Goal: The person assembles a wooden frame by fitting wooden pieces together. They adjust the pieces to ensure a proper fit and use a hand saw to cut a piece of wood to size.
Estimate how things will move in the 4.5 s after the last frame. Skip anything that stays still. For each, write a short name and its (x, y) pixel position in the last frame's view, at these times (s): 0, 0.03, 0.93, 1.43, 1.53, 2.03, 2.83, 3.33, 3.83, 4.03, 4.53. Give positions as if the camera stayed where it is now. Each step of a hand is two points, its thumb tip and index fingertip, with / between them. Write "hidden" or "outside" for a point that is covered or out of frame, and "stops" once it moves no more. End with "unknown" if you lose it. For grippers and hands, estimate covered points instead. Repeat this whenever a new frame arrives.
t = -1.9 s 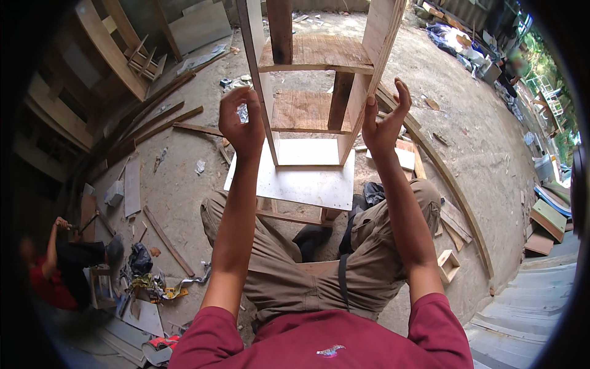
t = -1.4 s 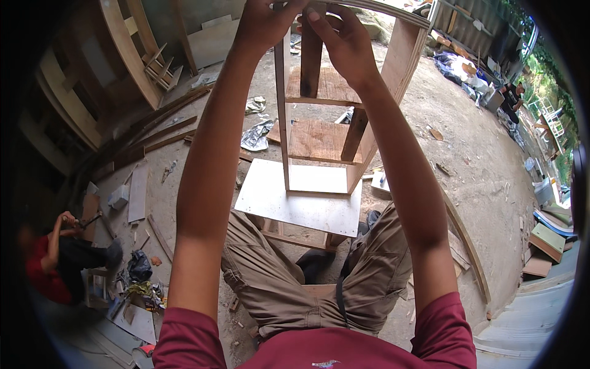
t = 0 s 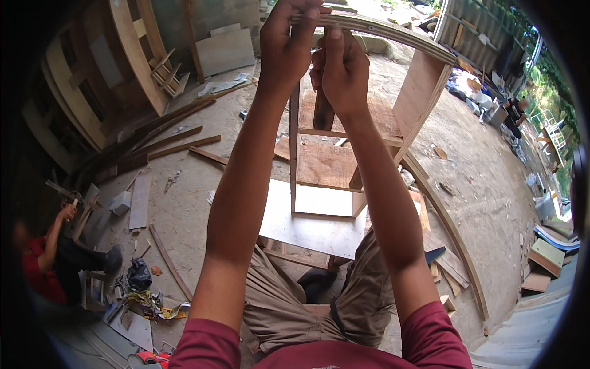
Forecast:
wooden strip with a black mark at one end: (324, 88) (325, 88) (325, 88) (346, 92) (343, 92) (334, 91) (333, 87) stops
left hand: (315, 10)/(319, 4) (314, 11)/(318, 4) (316, 10)/(318, 7) (313, 9)/(314, 5) (315, 8)/(316, 5) (315, 9)/(314, 6) (317, 9)/(316, 5) (301, 19)/(311, 7) (330, 17)/(326, 9) stops
right hand: (330, 31)/(320, 48) (330, 31)/(319, 49) (335, 33)/(323, 49) (365, 55)/(361, 63) (369, 50)/(358, 58) (339, 33)/(327, 50) (337, 32)/(326, 40) (342, 29)/(327, 45) (335, 31)/(326, 44) (334, 31)/(329, 43) (332, 31)/(324, 42)

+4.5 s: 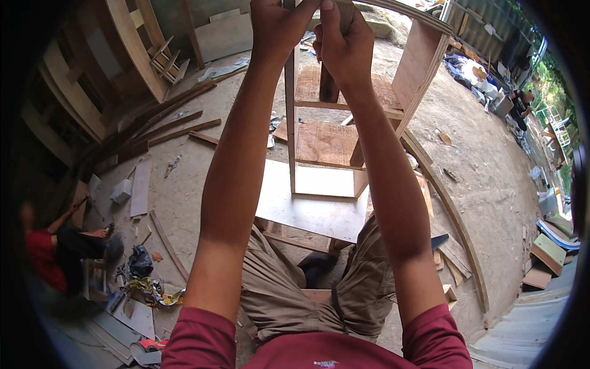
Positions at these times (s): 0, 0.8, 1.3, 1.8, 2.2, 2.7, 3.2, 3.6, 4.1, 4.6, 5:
plywood shelf frame: (334, 118) (336, 117) (334, 116) (333, 117) (336, 117) (335, 116) (337, 113) (337, 115) (335, 102) (340, 91) (337, 85)
wooden strip with a black mark at one end: (330, 60) (330, 64) (330, 62) (330, 63) (335, 51) (330, 56) (333, 57) (336, 52) stops
left hand: outside outside outside outside outside outside outside outside outside (340, 8)/outside (341, 12)/outside
right hand: (327, 4)/(319, 15) outside/(318, 5) (330, 0)/(318, 8) outside/(319, 9) (374, 17)/(332, 19) (337, 7)/(328, 12) (341, 6)/(329, 11) outside/(327, 6) (351, 3)/(330, 20) (360, 10)/(336, 20) (354, 15)/(334, 22)

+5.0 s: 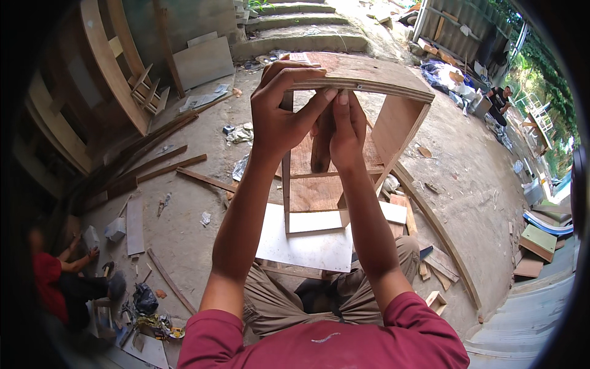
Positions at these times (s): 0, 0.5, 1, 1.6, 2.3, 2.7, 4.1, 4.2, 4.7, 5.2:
right hand: (341, 92)/(321, 99) (339, 96)/(323, 100) (339, 95)/(318, 96) (337, 94)/(318, 94) (308, 143)/(308, 123) (320, 179)/(321, 150) (320, 175)/(322, 160) (320, 175)/(321, 159) (319, 169)/(320, 151) (343, 101)/(325, 93)

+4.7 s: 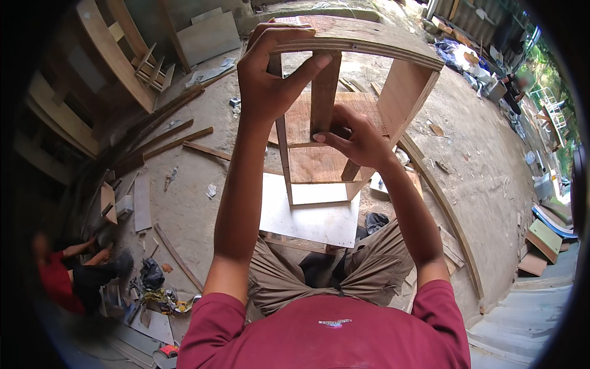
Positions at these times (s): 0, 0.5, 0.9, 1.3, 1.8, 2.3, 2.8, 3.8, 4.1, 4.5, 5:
plywood shelf frame: (328, 150) (324, 146) (321, 143) (323, 145) (322, 148) (322, 149) (323, 149) (345, 151) (342, 153) (330, 137) (334, 127)
dark weathered wooden strip: (351, 170) hidden hidden hidden hidden hidden hidden (350, 154) (332, 170) stops
left hand: (327, 60)/(309, 36) (325, 58)/(310, 38) (323, 56)/(310, 36) (320, 55)/(309, 37) (324, 55)/(314, 37) (322, 55)/(310, 37) (321, 52)/(310, 36) (315, 49)/(302, 31) (310, 61)/(290, 26) (306, 157)/(280, 132) (302, 161)/(294, 150)
right hand: (318, 137)/(319, 118) (338, 62)/(319, 56) (336, 59)/(318, 57) (330, 57)/(311, 55) (337, 59)/(315, 61) (339, 58)/(313, 61) (339, 60)/(313, 58) (342, 162)/(358, 155) (393, 166)/(401, 158) (366, 173)/(373, 148) (353, 182)/(359, 178)

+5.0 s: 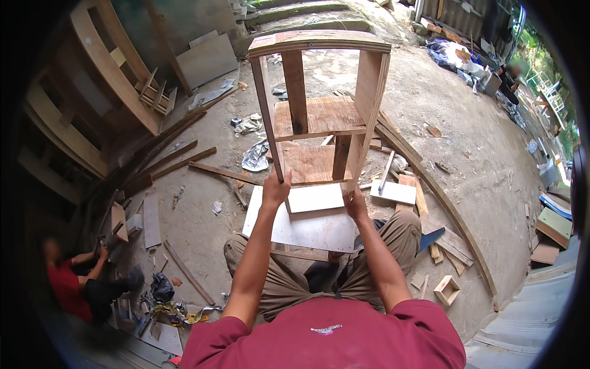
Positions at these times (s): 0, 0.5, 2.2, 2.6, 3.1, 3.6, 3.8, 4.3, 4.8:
plywood shelf frame: (318, 138) (287, 141) (316, 206) (316, 204) (308, 200) stops
wooden strip with a black mark at one end: (296, 92) (296, 92) (296, 92) (296, 92) (296, 92) (276, 230) stops
left hand: (291, 174)/(282, 165) (281, 180)/(279, 183) (340, 227)/(351, 237) (237, 205)/(233, 201) (224, 235)/(239, 225) (225, 232)/(240, 221) (227, 231)/(240, 221) (226, 231)/(240, 221) (234, 229)/(243, 219)
right hand: (343, 189)/(349, 185) (355, 181)/(359, 170) (367, 166)/(363, 155) (271, 199)/(263, 186) (305, 173)/(297, 172) (261, 245)/(252, 232) (259, 247)/(252, 234) (259, 245)/(251, 233) (261, 241)/(252, 230)

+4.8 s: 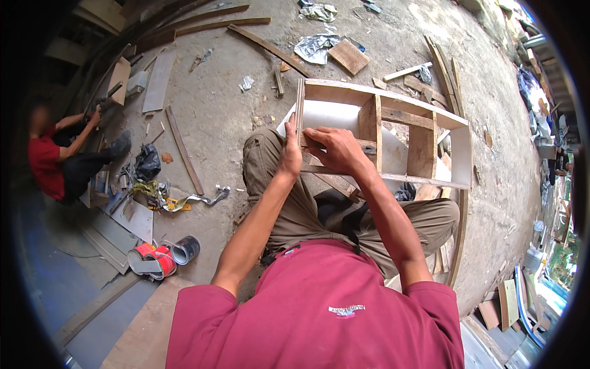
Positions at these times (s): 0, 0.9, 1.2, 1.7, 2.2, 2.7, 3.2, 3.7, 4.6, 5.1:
wooden strip with a black mark at one end: (339, 147) (348, 140) (347, 137) (348, 135) (348, 135) (348, 135) (348, 135) (348, 135) (312, 108) (310, 114)
dark weathered wooden strip: (407, 118) (407, 118) (407, 118) (401, 122) (399, 122) (395, 122) (389, 115) stops
left hand: (285, 123)/(297, 112) (314, 136)/(311, 128) (306, 131)/(304, 119) (391, 124)/(387, 106) (391, 122)/(386, 108) (380, 113)/(381, 104) (374, 167)/(376, 154) (331, 156)/(335, 147) (291, 103)/(289, 90) (286, 101)/(283, 92)
right hand: (311, 151)/(306, 133) (380, 158)/(387, 145) (425, 137)/(441, 121) (416, 136)/(429, 124) (416, 136)/(429, 124) (421, 133)/(434, 127) (425, 144)/(432, 144) (411, 156)/(416, 155) (329, 127)/(333, 111) (327, 127)/(330, 112)

